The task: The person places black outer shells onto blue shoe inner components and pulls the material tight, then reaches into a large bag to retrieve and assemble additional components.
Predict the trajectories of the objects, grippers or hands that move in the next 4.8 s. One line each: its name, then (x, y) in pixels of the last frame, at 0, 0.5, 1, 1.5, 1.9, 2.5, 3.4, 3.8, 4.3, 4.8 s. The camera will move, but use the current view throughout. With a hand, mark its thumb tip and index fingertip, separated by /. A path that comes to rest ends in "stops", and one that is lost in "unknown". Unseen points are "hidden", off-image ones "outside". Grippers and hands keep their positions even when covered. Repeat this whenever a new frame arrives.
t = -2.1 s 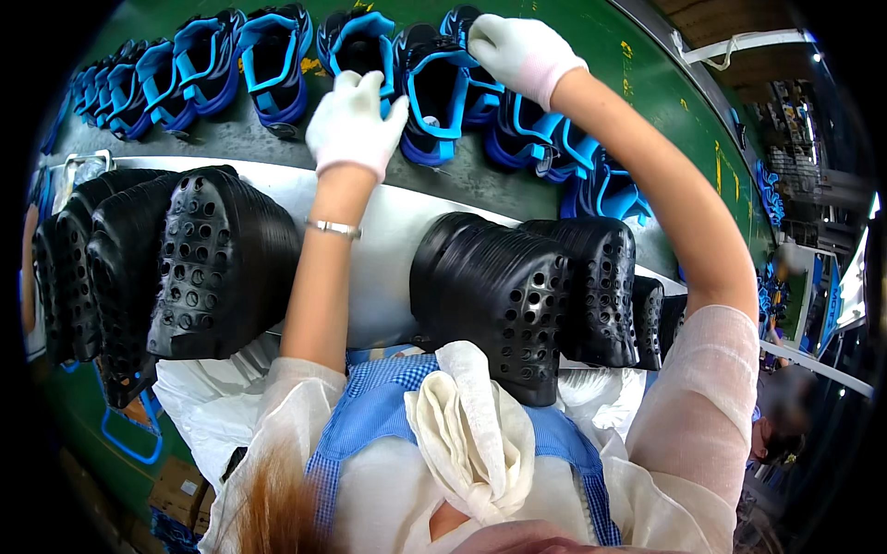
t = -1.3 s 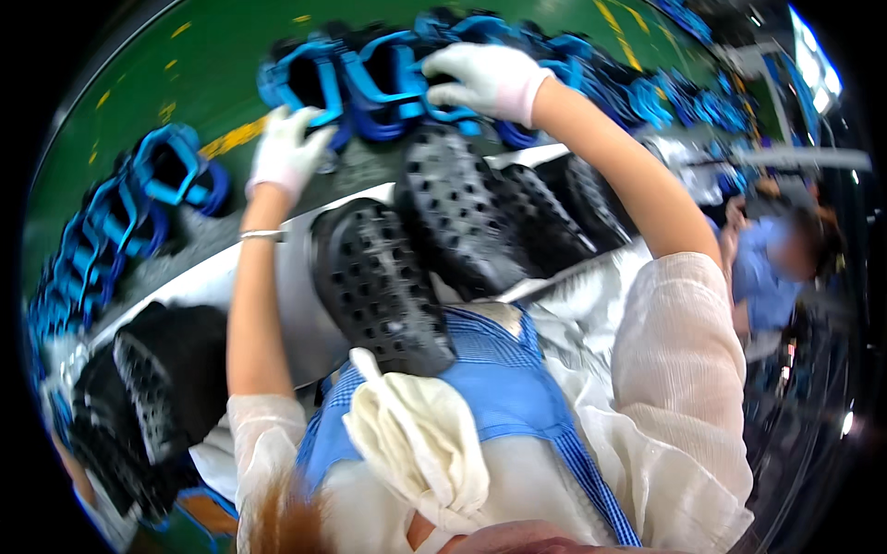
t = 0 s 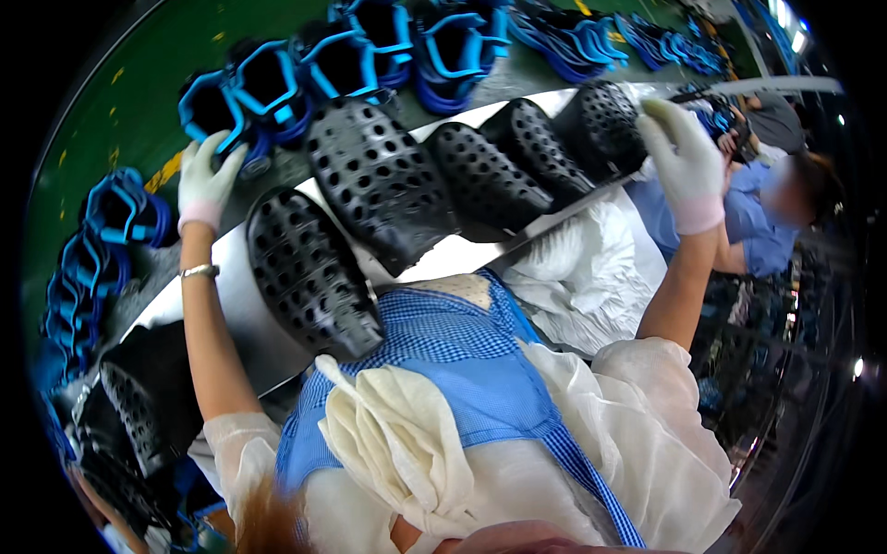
black and blue sneaker: (218, 120) (207, 121) (213, 149) (213, 149) (213, 149) (178, 143) (180, 146) (170, 155) (158, 156) (150, 164)
black perforated shoe shell: (610, 122) (610, 121) (546, 46) (147, 170) (171, 153) (190, 119) hidden hidden hidden hidden
left hand: (241, 149)/(227, 134) (226, 164)/(213, 142) (172, 125)/(171, 110) (92, 170)/(114, 141) (123, 168)/(156, 154) (233, 150)/(228, 147) (231, 154)/(225, 170) (218, 165)/(206, 184) (185, 174)/(170, 198) (174, 177)/(158, 176)
right hand: (640, 124)/(645, 105) (628, 162)/(639, 132) (593, 94)/(603, 49) (161, 185)/(185, 120) (164, 162)/(197, 122) (196, 127)/(208, 116) (184, 143)/(191, 133) (321, 16)/outside (637, 138)/(645, 120) (637, 147)/(643, 125)

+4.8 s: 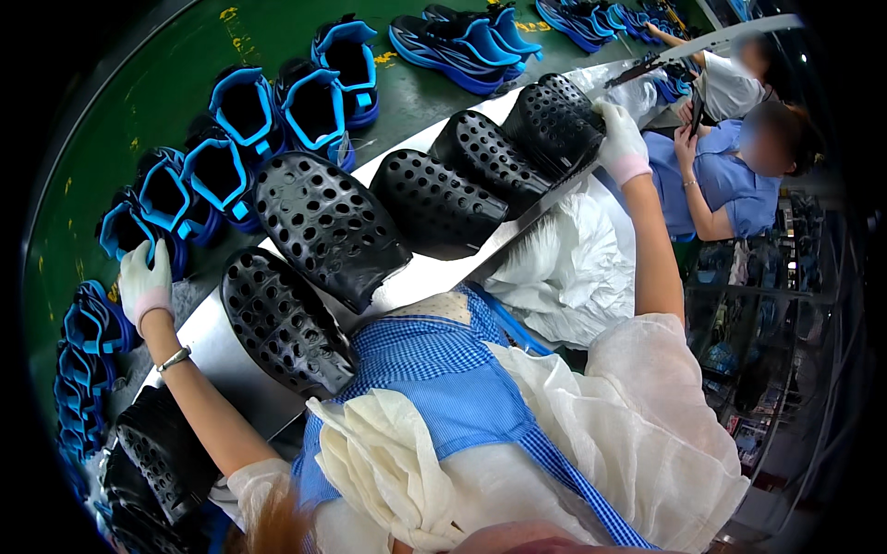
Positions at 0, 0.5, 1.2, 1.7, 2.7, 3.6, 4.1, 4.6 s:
black and blue sneaker: (133, 233) (134, 237) (127, 247) (101, 300) stops
black and blue sneaker: (173, 195) (173, 195) (173, 195) (173, 195) (140, 216) (161, 207) (154, 213) (132, 236)
black perforated shoe shell: (568, 111) (569, 110) (584, 111) (482, 10) (142, 239) hidden hidden hidden
left hand: (158, 242)/(143, 243) (162, 249)/(144, 245) (155, 261)/(137, 255) (142, 229)/(118, 215) (168, 250)/(153, 244) (208, 212)/(205, 215) (202, 215)/(194, 225) (176, 235)/(154, 228)
right hand: (596, 132)/(597, 109) (604, 132)/(600, 109) (600, 140)/(613, 118) (509, 60)/(529, 13) (145, 224)/(179, 185) (171, 209)/(170, 201) (156, 222)/(160, 200) (564, 75)/(563, 60)

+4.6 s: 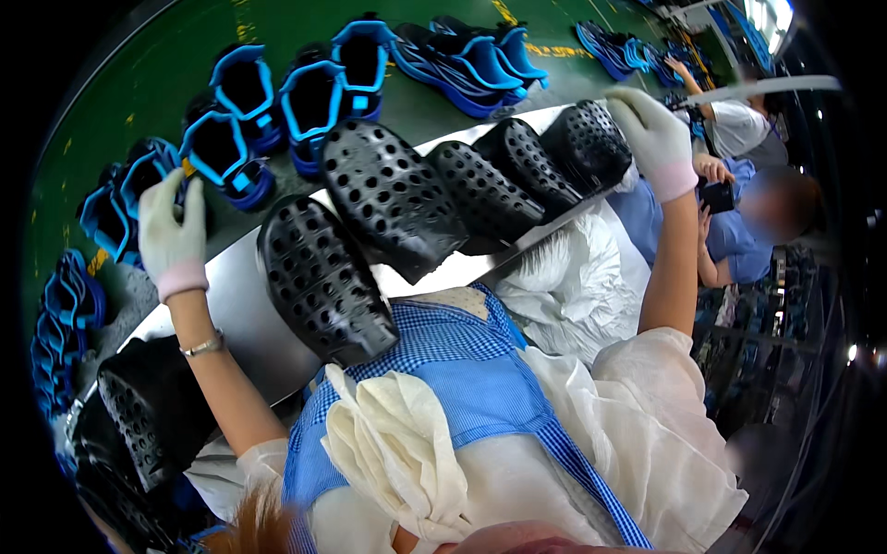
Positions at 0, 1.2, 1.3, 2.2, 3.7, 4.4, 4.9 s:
black and blue sneaker: (147, 180) (107, 254) stops
black and blue sneaker: (224, 155) (209, 150) (207, 143) (207, 143) (192, 152) (180, 179) (156, 197)
black perforated shoe shell: (596, 138) (590, 83) (518, 48) (199, 151) hidden hidden hidden
left hand: (198, 185)/(175, 174) (220, 172)/(200, 150) (213, 147)/(199, 125) (172, 167)/(191, 161) (243, 168)/(234, 180) (226, 205)/(214, 203) (197, 205)/(179, 228)
right hand: (610, 103)/(610, 90) (616, 140)/(635, 110) (565, 118)/(580, 69) (193, 160)/(225, 128) (212, 131)/(204, 134) (502, 43)/(500, 34) (627, 143)/(630, 130)

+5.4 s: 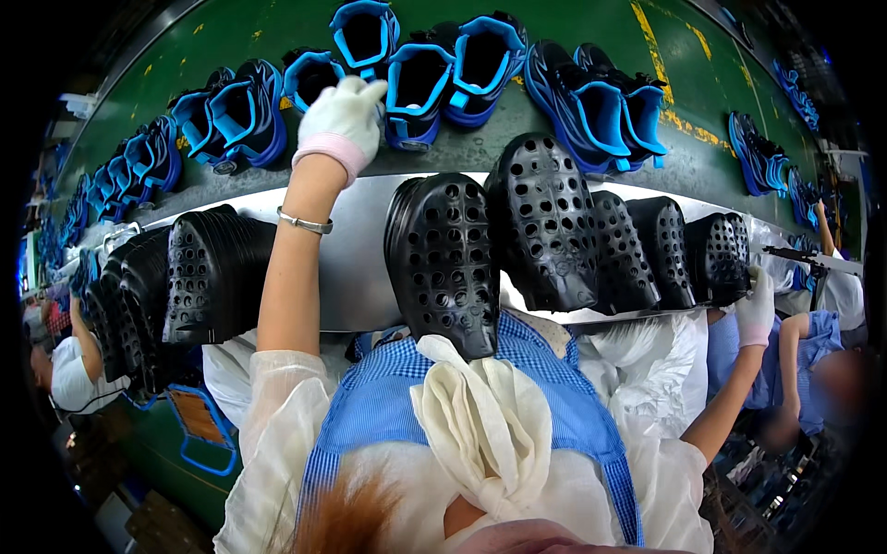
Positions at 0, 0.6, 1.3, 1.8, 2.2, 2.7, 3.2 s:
black and blue sneaker: (364, 39) (359, 46) (371, 70) (337, 72) (337, 72) (363, 73) (367, 75)
black perforated shoe shell: (726, 255) (769, 237) (630, 62) (352, 124) (351, 123) (372, 76) hidden
left hand: (372, 108)/(378, 84) (431, 108)/(423, 82) (404, 103)/(390, 90) (299, 122)/(363, 83) (343, 126)/(363, 114) (394, 119)/(393, 109) (406, 115)/(398, 125)
right hand: (742, 283)/(750, 268) (769, 272)/(785, 265) (693, 142)/(705, 95) (389, 142)/(379, 88) (381, 133)/(418, 102) (378, 67)/(416, 56) (379, 79)/(383, 77)

